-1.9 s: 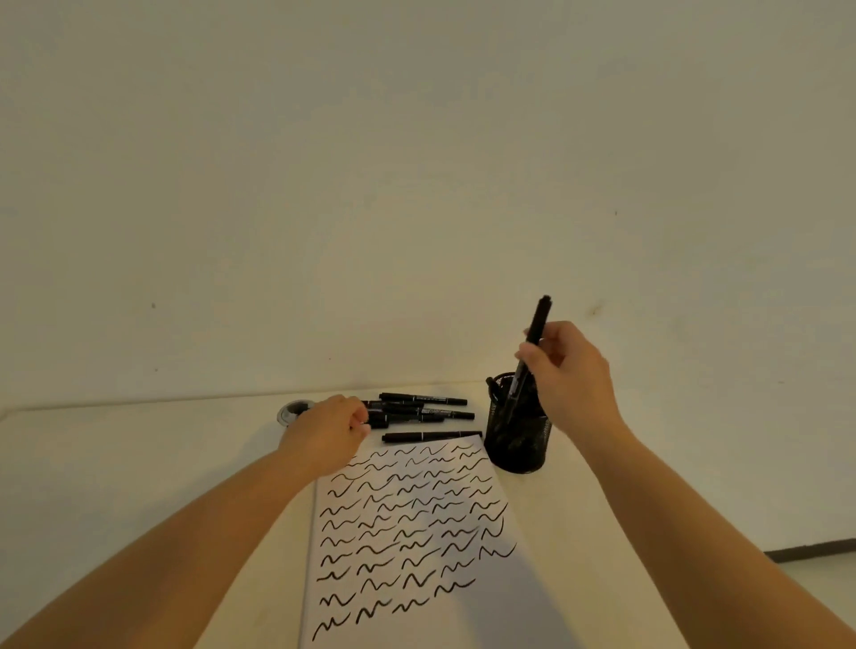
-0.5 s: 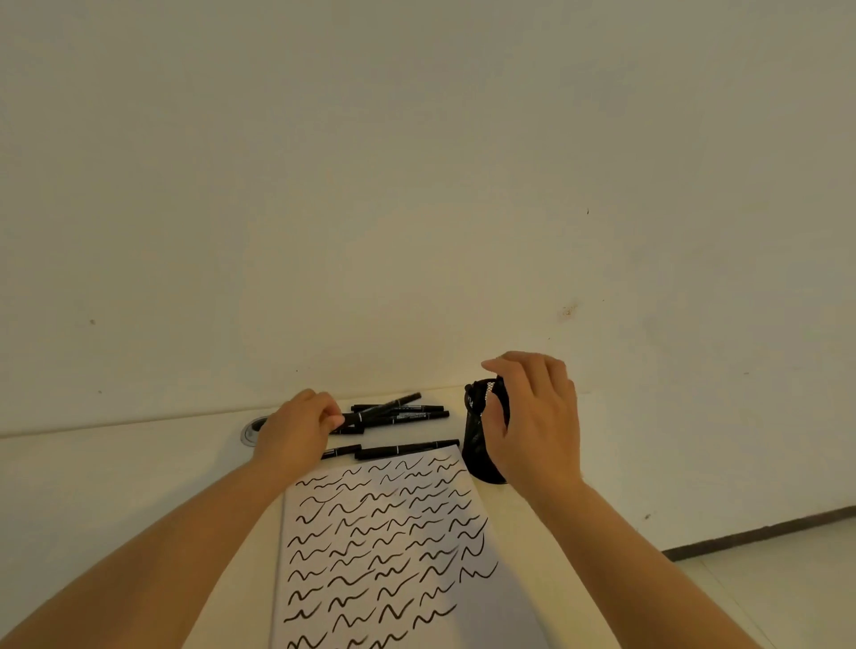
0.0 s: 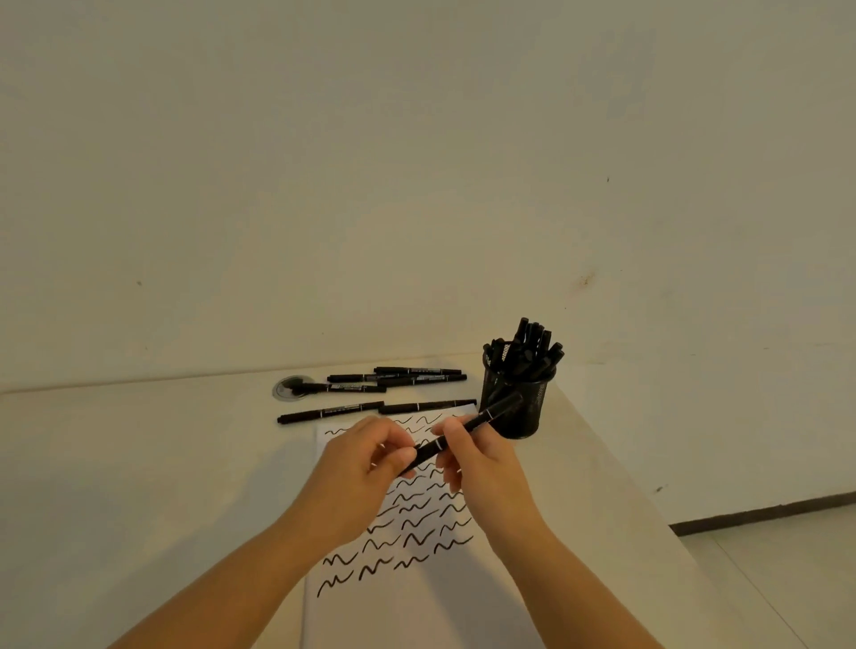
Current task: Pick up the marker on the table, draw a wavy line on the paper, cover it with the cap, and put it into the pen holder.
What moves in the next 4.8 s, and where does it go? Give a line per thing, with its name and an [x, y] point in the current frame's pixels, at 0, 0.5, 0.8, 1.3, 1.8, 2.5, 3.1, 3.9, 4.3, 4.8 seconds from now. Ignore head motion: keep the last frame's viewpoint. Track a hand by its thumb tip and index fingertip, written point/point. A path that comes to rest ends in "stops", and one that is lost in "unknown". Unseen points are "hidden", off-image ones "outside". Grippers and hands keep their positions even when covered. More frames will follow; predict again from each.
black marker: [461, 431] [493, 466] [574, 472] [567, 489] [563, 496] [501, 454] [477, 482] [445, 501] [445, 492] [409, 490]
left hand: [412, 444]/[417, 452] [427, 486]/[412, 500] [363, 493]/[360, 528] [407, 515]/[414, 550] [407, 521]/[412, 551] [399, 506]/[405, 510] [408, 514]/[411, 518] [405, 521]/[401, 555] [399, 506]/[401, 521] [386, 464]/[383, 474]
right hand: [443, 417]/[428, 430] [485, 445]/[468, 474] [537, 467]/[528, 478] [534, 492]/[532, 500] [528, 504]/[526, 510] [485, 441]/[472, 451] [472, 470]/[473, 480] [426, 504]/[430, 506] [426, 493]/[426, 496] [388, 498]/[392, 474]

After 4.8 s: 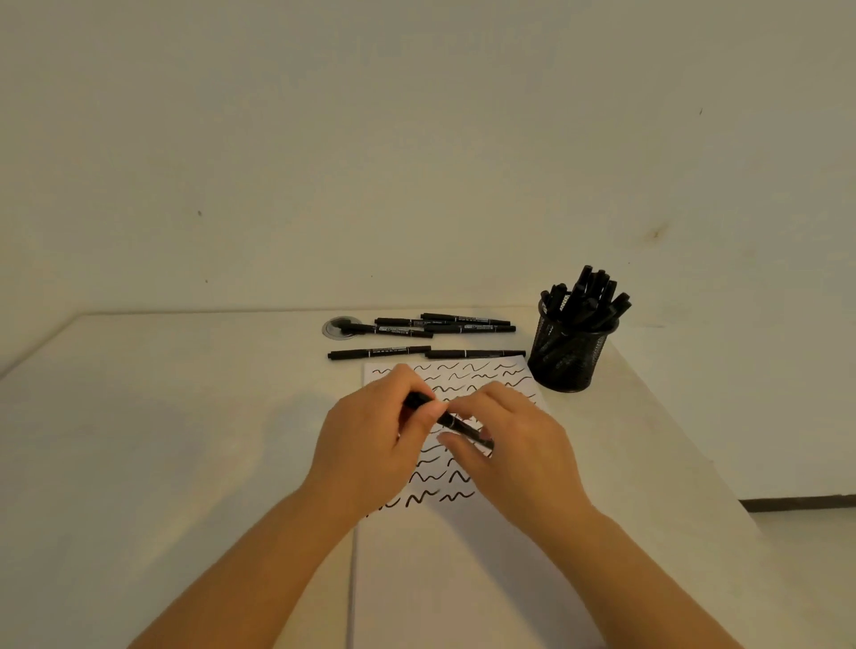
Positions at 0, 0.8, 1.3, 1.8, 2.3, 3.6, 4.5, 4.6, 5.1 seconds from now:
black marker: [461, 427] [613, 251] [580, 282] hidden hidden hidden hidden hidden hidden
black marker: [475, 353] [475, 353] [474, 354] [468, 333] [518, 355] [442, 488] [498, 442] [491, 443] [454, 456]
left hand: [441, 398]/[437, 408] [451, 345]/[452, 335] [451, 352]/[444, 348] [445, 336]/[437, 330] [481, 386]/[489, 385] [371, 459]/[375, 474] [380, 481]/[384, 480] [384, 482]/[387, 483] [387, 486]/[393, 487]
right hand: [439, 433]/[444, 411] [616, 237]/[634, 196] [574, 272]/[575, 232] [558, 294]/[560, 270] [506, 345]/[487, 363] [406, 495]/[402, 510] [484, 422]/[462, 440] [477, 428]/[459, 444] [448, 448]/[444, 458]

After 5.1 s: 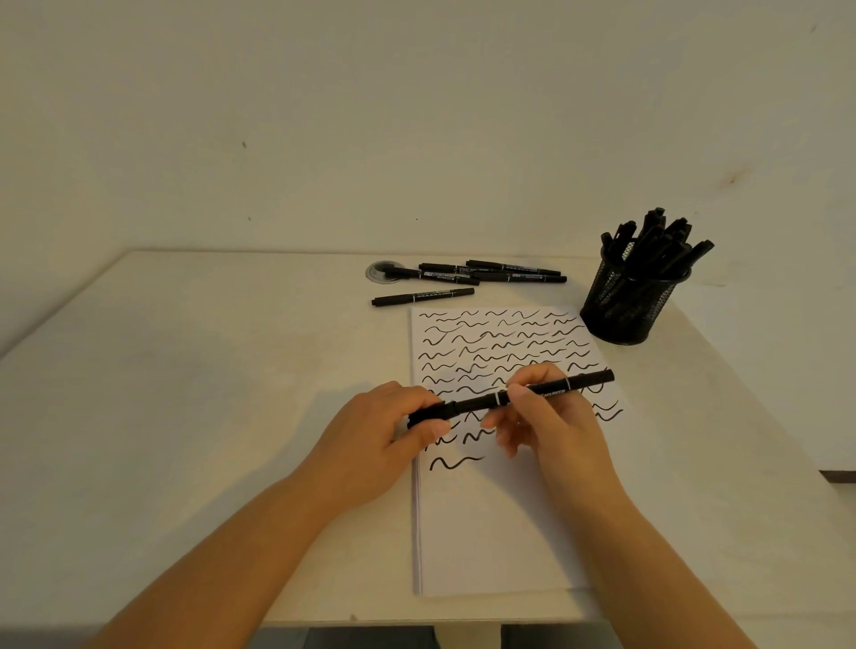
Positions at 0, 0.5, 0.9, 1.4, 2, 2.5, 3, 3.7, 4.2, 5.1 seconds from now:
black marker: [515, 395] [496, 403] [497, 406] [492, 364] [687, 192] [650, 226] hidden hidden hidden hidden
black marker: [423, 296] [423, 296] [423, 296] [423, 296] [423, 296] [430, 295] [468, 242] [569, 337] [683, 349] [596, 418]
left hand: [447, 420]/[450, 422] [442, 409]/[443, 428] [443, 411]/[442, 437] [461, 362]/[452, 372] [410, 291]/[412, 281] [405, 297]/[402, 296] [430, 268]/[436, 270] [499, 370]/[506, 388] [468, 386]/[471, 432] [453, 389]/[469, 414]
right hand: [508, 386]/[506, 395] [475, 410]/[479, 406] [469, 410]/[478, 407] [474, 385]/[477, 358] [682, 185]/[737, 98] [650, 212]/[653, 178] [640, 238]/[641, 210] [528, 327]/[510, 353] [640, 327]/[612, 357] [544, 419]/[553, 437]

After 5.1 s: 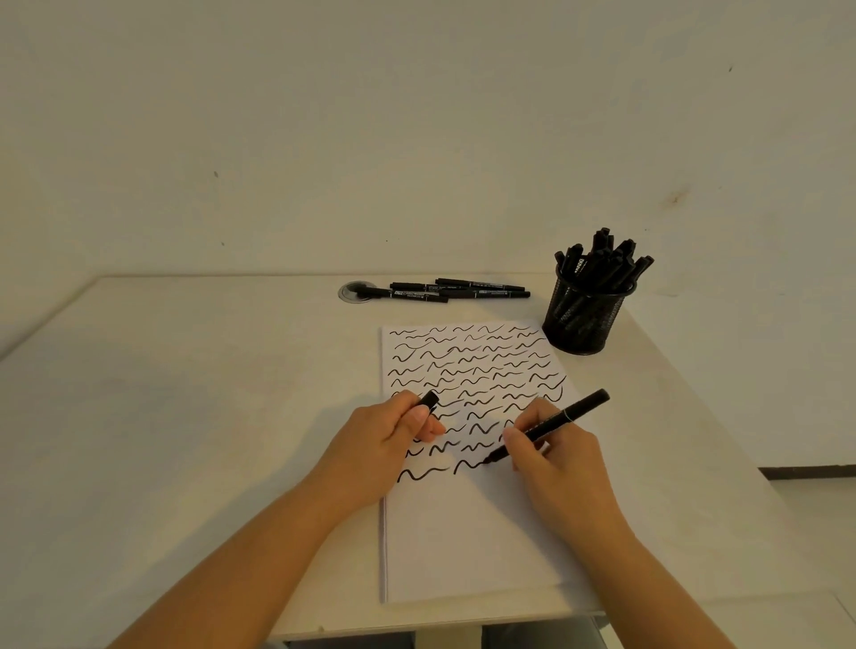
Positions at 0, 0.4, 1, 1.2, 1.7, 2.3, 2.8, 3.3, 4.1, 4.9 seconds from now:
black marker: [546, 427] [570, 380] [502, 401] [496, 409] [500, 412] [498, 363] [632, 221] [632, 220] hidden hidden
black marker: [484, 293] [484, 293] [484, 293] [484, 293] [484, 293] [484, 293] [484, 293] [484, 293] [481, 267] [544, 348]
left hand: [419, 405]/[435, 428] [435, 411]/[439, 427] [445, 424]/[446, 442] [446, 427]/[455, 435] [447, 428]/[455, 445] [463, 373]/[462, 381] [508, 244]/[505, 264] [458, 292]/[461, 280] [454, 267]/[448, 268] [492, 379]/[498, 406]
right hand: [505, 429]/[512, 447] [530, 370]/[526, 381] [486, 393]/[486, 402] [467, 413]/[473, 411] [464, 422]/[477, 418] [478, 387]/[475, 360] [626, 209]/[639, 192] [617, 227]/[639, 172] [606, 232]/[599, 216] [503, 345]/[489, 376]

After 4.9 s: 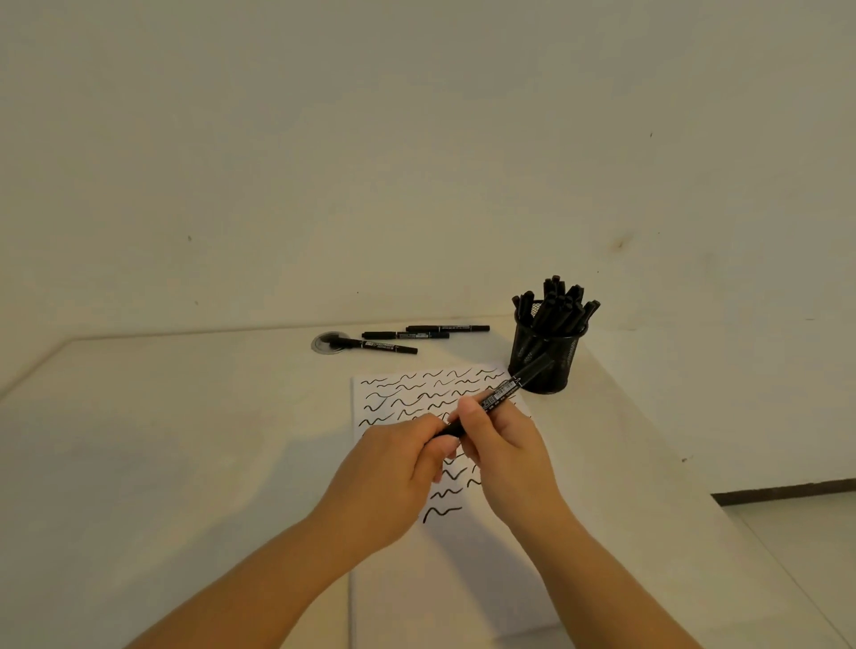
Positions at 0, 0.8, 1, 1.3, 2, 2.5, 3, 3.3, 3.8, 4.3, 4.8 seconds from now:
black marker: [498, 395] [551, 449] [527, 457] [544, 453] [525, 425] [484, 437] [476, 442] [473, 447] [465, 426] [484, 396] [567, 272]
left hand: [451, 428]/[459, 453] [418, 442]/[425, 472] [420, 447]/[426, 477] [420, 447]/[426, 477] [430, 456]/[441, 454] [435, 462]/[446, 464] [441, 464]/[450, 470] [439, 463]/[437, 481] [432, 443]/[435, 451] [478, 399]/[475, 385] [387, 338]/[393, 327]
right hand: [460, 394]/[448, 424] [513, 455]/[513, 465] [489, 466]/[493, 478] [509, 461]/[516, 473] [512, 409]/[491, 416] [487, 421]/[489, 434] [467, 435]/[467, 443] [460, 448]/[458, 448] [458, 428]/[463, 452] [482, 413]/[483, 399] [561, 255]/[566, 247]

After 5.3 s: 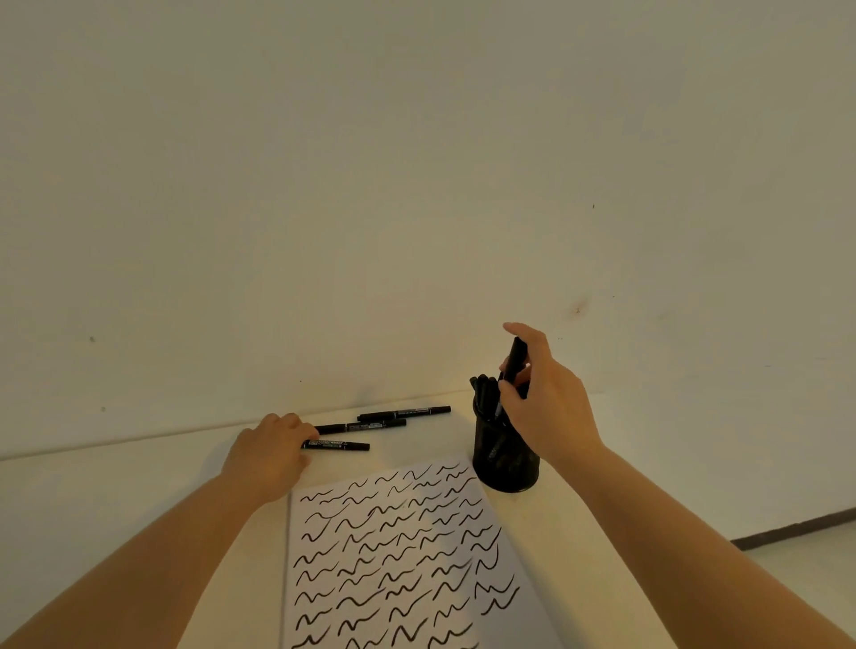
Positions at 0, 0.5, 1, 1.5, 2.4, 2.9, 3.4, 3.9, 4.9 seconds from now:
black marker: [322, 444] [325, 438] [424, 418] [494, 466] [589, 573] [574, 582] [553, 541] [487, 564] [453, 598]
left hand: [310, 444]/[319, 425] [311, 433]/[310, 432] [410, 423]/[419, 425] [436, 513]/[433, 516] [410, 601]/[412, 598] [412, 602]/[411, 602] [400, 605]/[412, 576] [399, 615]/[411, 587] [405, 623]/outside
right hand: [504, 378]/[506, 321] [505, 387]/[494, 369] [458, 407]/[450, 406] [454, 460]/[433, 497] [543, 568]/[543, 587] [537, 583]/[542, 611] [515, 526]/[505, 536] [478, 530]/[476, 561] [423, 593]/[434, 606]

